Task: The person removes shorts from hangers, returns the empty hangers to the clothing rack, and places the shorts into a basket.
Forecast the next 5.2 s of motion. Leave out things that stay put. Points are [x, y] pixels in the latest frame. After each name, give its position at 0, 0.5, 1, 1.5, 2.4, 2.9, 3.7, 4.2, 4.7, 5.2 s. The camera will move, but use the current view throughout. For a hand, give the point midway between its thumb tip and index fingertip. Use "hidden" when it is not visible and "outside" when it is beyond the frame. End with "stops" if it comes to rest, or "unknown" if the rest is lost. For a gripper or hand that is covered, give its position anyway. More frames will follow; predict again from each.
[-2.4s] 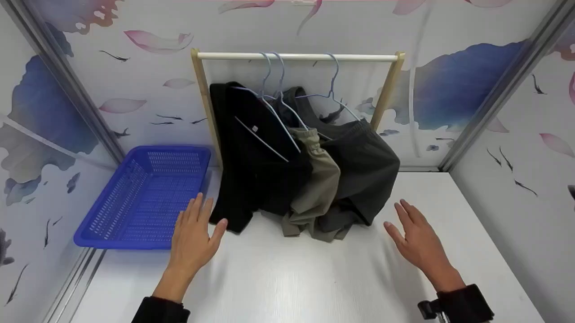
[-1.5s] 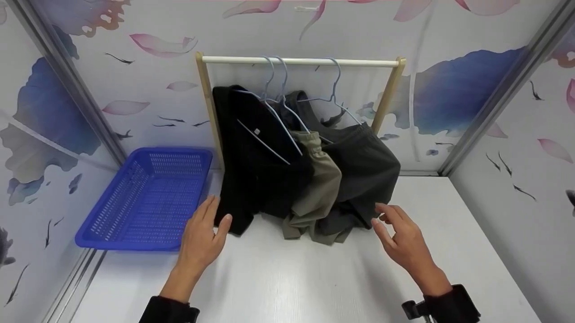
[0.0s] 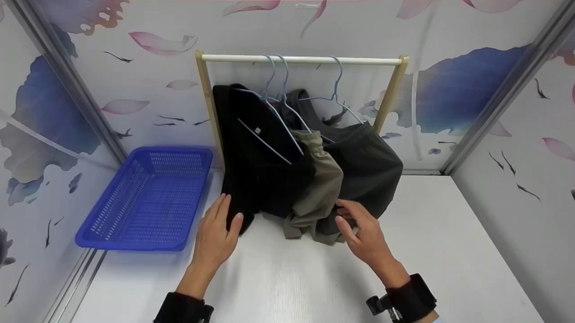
right hand: [340, 211] [333, 201] [324, 186] [319, 176] [308, 164] [300, 161] [293, 153] [291, 152] [296, 152] [300, 152]

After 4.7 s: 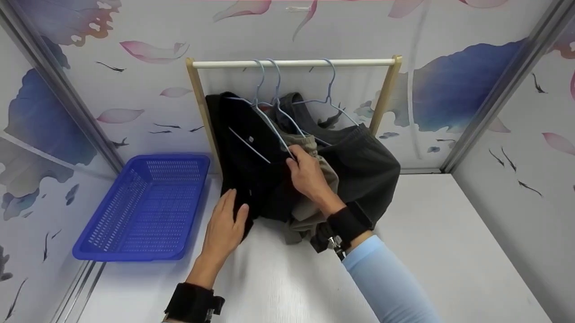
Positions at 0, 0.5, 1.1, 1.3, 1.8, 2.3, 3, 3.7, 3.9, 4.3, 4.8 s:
black shorts: [252, 172] [254, 169] [254, 166] [253, 164] [254, 162] [254, 165] [259, 179] [264, 185] [266, 188] [268, 193] [270, 202]
light blue wire hanger: [254, 127] [259, 126] [259, 121] [259, 120] [261, 118] [262, 123] [271, 144] [279, 156] [282, 159] [284, 166] [282, 182]
right hand: [291, 157] [295, 157] [297, 155] [296, 154] [298, 155] [300, 161] [310, 179] [317, 189] [320, 192] [324, 197] [327, 206]

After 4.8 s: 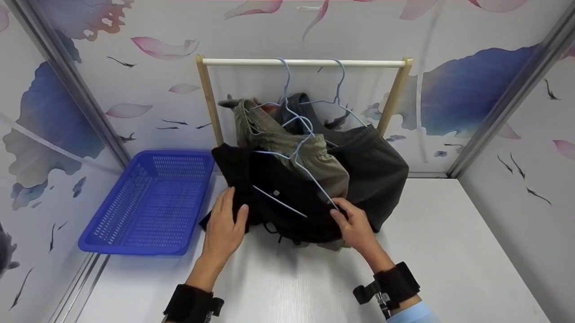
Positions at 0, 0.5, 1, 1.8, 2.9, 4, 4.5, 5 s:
black shorts: [275, 201] [277, 211] [279, 217] [283, 227] [285, 235] [290, 242] [290, 246] [288, 249]
light blue wire hanger: [288, 181] [290, 193] [289, 199] [292, 210] [299, 220] [309, 226] [310, 230] [309, 236]
left hand: [245, 196] [243, 195] [243, 190] [259, 191] [265, 199] [269, 207] [269, 210] [269, 217]
right hand: [332, 207] [336, 213] [341, 215] [345, 222] [351, 230] [361, 237] [347, 231] [334, 232]

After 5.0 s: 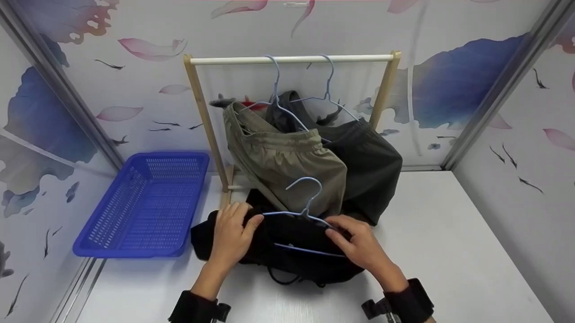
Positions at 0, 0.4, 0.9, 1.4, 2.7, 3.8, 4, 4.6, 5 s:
left hand: [263, 215] [262, 216] [260, 215] [253, 211] [237, 206] [230, 208] [231, 210] [240, 212] [241, 214]

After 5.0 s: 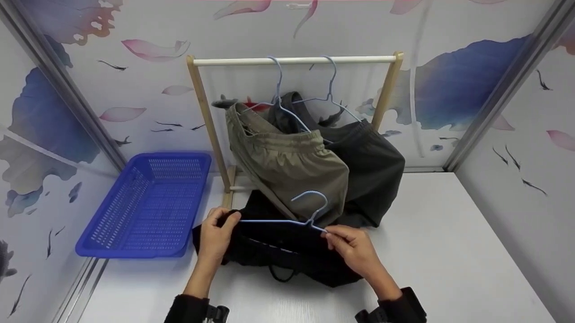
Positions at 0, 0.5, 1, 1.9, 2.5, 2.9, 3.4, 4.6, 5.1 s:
left hand: [243, 215] [237, 214] [234, 212] [228, 212] [226, 213] stops

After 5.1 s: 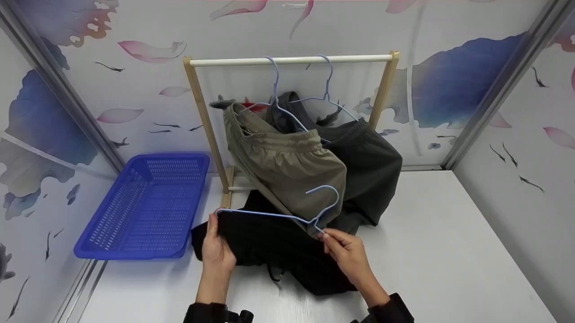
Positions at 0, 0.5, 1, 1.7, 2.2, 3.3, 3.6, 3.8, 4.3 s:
light blue wire hanger: [303, 235] [299, 236] [297, 235] [292, 238] [291, 238] [289, 246] [288, 245] [287, 246] [284, 243]
left hand: [221, 212] [223, 215] [231, 215] [225, 214] [239, 205] [299, 231] [298, 231] [297, 231] [293, 230]
right hand: [325, 236] [322, 235] [320, 234] [314, 234] [315, 235] [310, 241] [319, 246] [328, 250] [340, 259]

